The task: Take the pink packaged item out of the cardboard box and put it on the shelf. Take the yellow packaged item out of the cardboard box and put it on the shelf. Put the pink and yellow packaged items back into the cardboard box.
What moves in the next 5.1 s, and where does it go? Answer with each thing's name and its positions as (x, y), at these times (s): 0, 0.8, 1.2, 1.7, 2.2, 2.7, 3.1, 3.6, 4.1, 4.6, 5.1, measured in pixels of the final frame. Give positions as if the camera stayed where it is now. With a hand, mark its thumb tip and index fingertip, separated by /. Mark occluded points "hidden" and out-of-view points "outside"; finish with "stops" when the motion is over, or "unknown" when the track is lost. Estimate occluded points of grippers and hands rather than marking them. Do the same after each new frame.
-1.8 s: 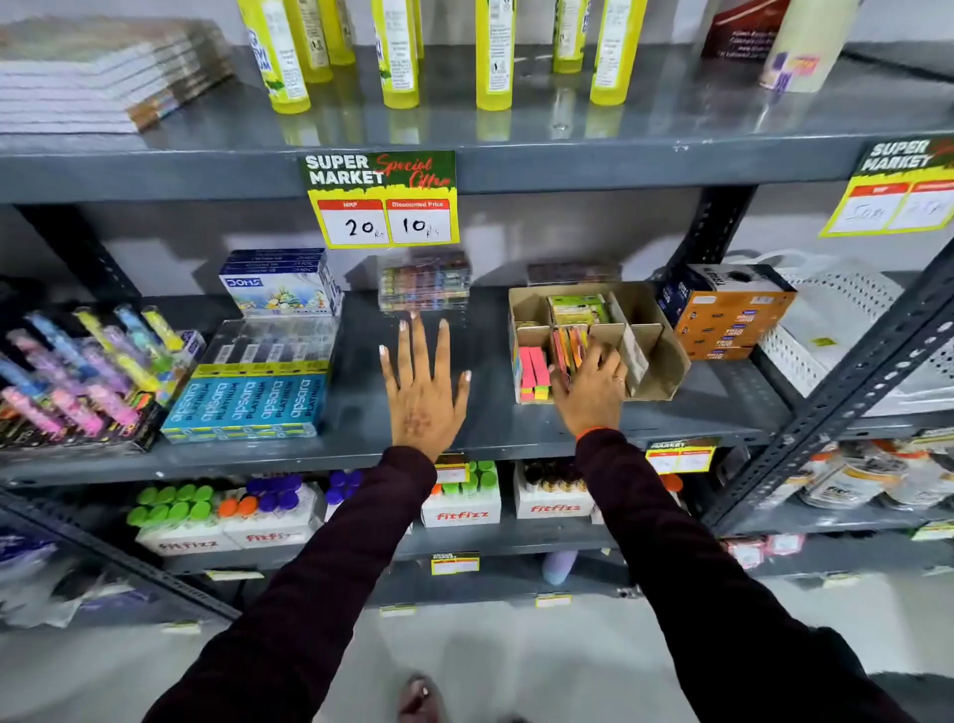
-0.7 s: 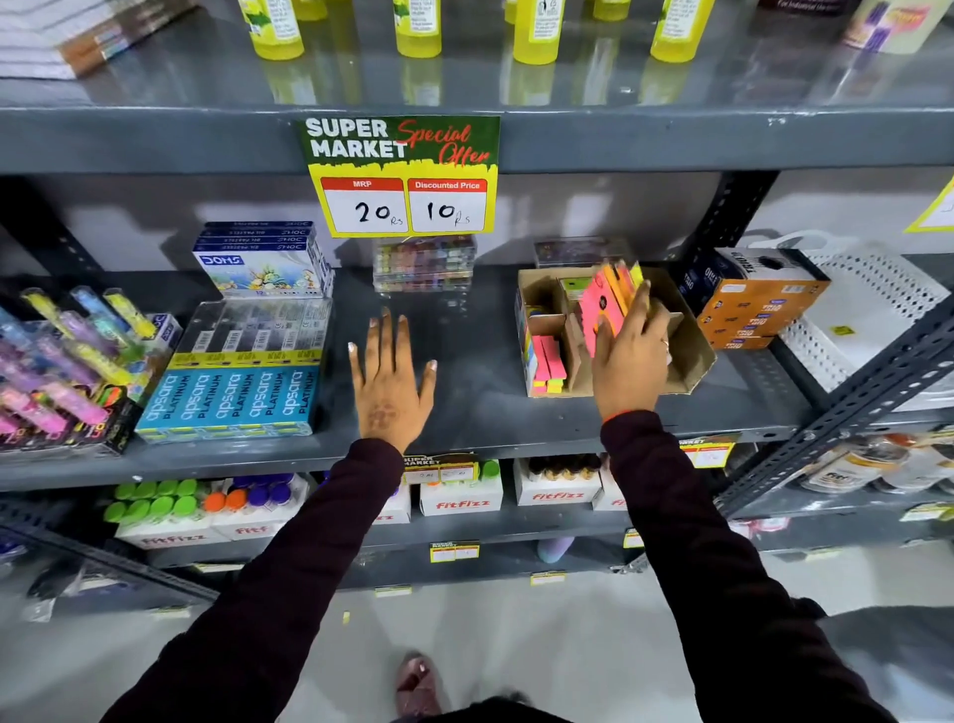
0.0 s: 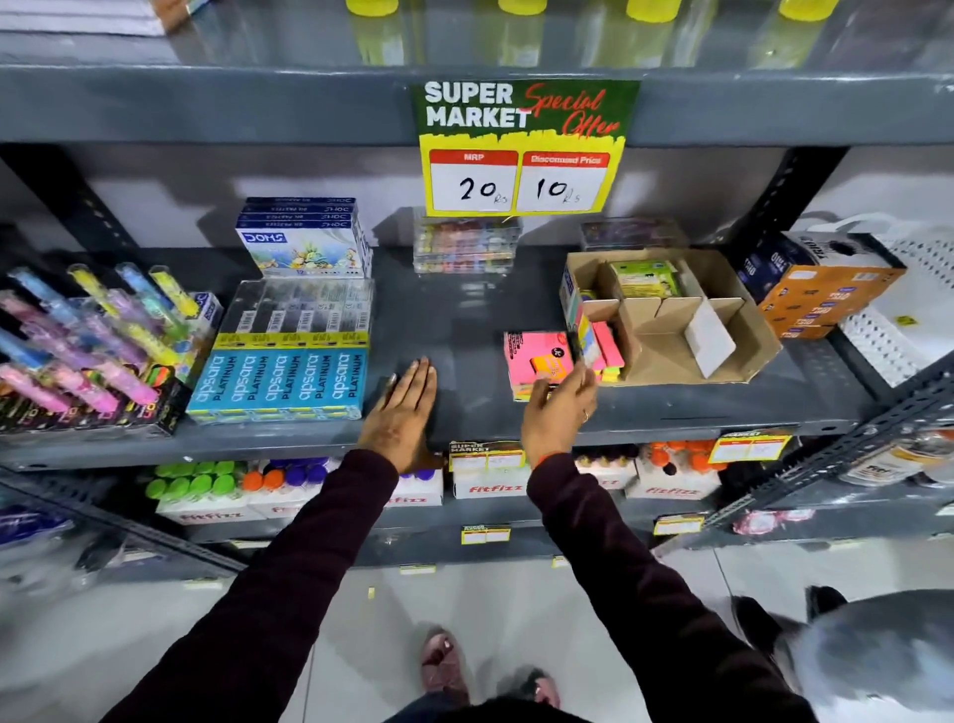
pink sticky note pack: (537, 361) (448, 310) (439, 317) stops
orange sticky note pack: hidden (539, 357) (539, 357) (526, 342) (501, 293) (513, 306) (513, 306) (513, 306) (513, 306) hidden hidden
yellow sticky note pack: hidden hidden hidden hidden (521, 376) (521, 376) (489, 341) (464, 373) stops
orange sticky note pack: hidden hidden hidden hidden hidden hidden (561, 370) (525, 355) (515, 339) (506, 304) (519, 308)
pink sticky note pack: hidden hidden hidden hidden hidden hidden hidden hidden hidden (523, 384) (521, 354)
left hand: (442, 447)/(429, 364) (443, 449)/(405, 374) (455, 448)/(412, 371) (448, 451)/(409, 364) (405, 463)/(400, 398) (408, 465)/(406, 395) (406, 466)/(403, 398) (409, 458)/(404, 395) stops
right hand: (543, 376)/(581, 362) (434, 336)/(466, 301) (426, 334)/(465, 304) (510, 365)/(545, 335) (485, 315)/(520, 284) (504, 350)/(543, 325) (463, 370)/(494, 328) (502, 366)/(543, 334) (503, 352)/(543, 315) (496, 318)/(536, 288) (506, 370)/(546, 327)

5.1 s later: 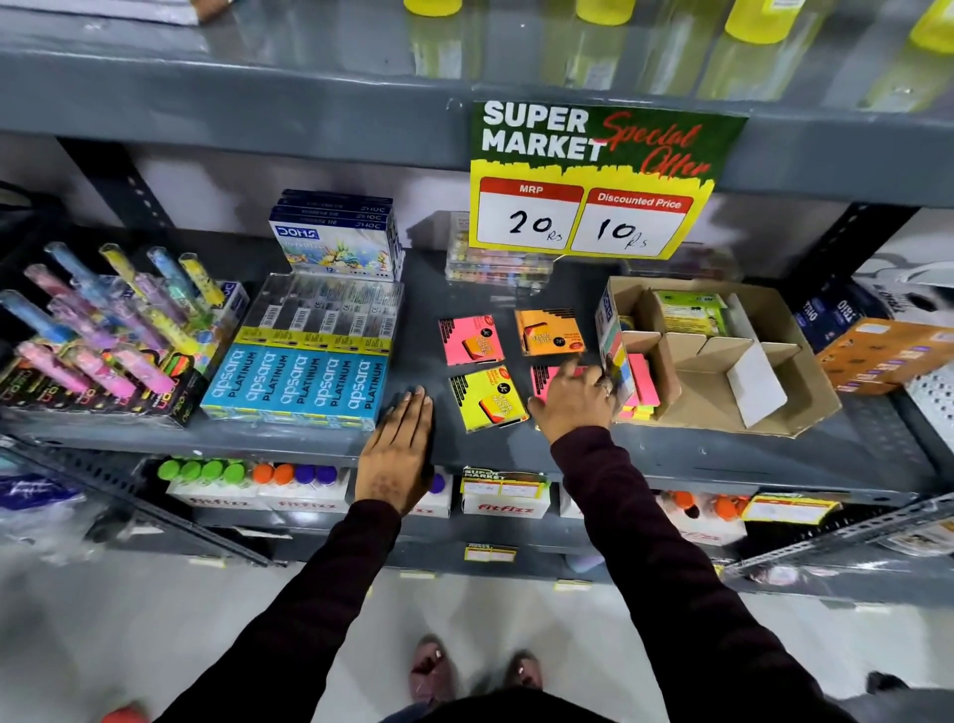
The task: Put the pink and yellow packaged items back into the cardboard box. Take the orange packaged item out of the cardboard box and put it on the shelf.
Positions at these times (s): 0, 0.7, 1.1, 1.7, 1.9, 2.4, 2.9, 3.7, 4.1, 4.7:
pink sticky note pack: (549, 382) (466, 336) (476, 339) (476, 339) (476, 339) (476, 339) (476, 339) (462, 334) (475, 340) (737, 370)
yellow sticky note pack: hidden (575, 401) (560, 392) (471, 387) (475, 389) (625, 347) (695, 362) (691, 402) stops
left hand: (414, 476)/(418, 407) (417, 479)/(424, 415) (419, 472)/(423, 409) (411, 481)/(419, 415) (414, 479)/(422, 413) (419, 479)/(425, 411) (429, 493)/(418, 417) (414, 467)/(419, 417) (419, 470)/(426, 413) (418, 482)/(421, 415)
right hand: (531, 398)/(579, 356) (453, 350)/(501, 312) (537, 408)/(585, 372) (454, 408)/(488, 356) (457, 415)/(503, 360) (607, 365)/(691, 322) (676, 372)/(705, 356) (445, 355)/(482, 337) (458, 363)/(509, 323) (698, 385)/(774, 377)

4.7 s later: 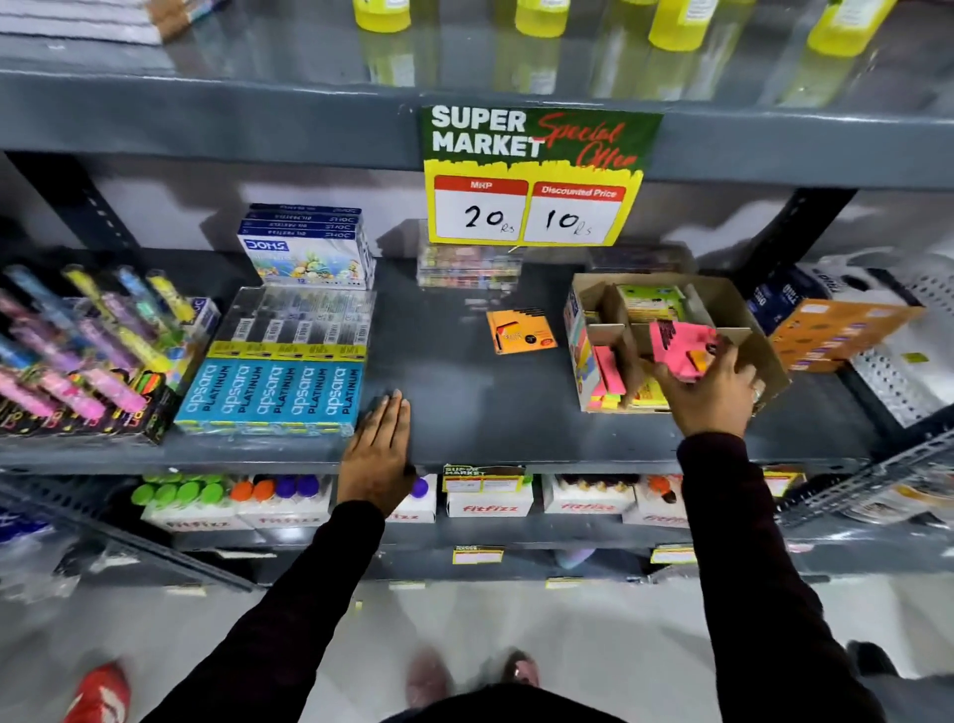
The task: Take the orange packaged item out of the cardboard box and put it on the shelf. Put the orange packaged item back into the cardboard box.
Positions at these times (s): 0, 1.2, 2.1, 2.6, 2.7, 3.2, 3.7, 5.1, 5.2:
orange sticky note pack: (522, 331) (508, 329) (616, 322) (683, 350) (693, 344) (669, 351) (664, 361) (696, 353) (722, 333)
pink sticky note pack: (684, 349) (652, 402) stops
right hand: (656, 369)/(724, 356) (482, 352)/(535, 329) (598, 352)/(662, 325) (662, 366)/(716, 362) (674, 362)/(727, 361) (652, 357)/(694, 366) (637, 370)/(685, 369) (714, 354)/(745, 346) (734, 344)/(768, 325)

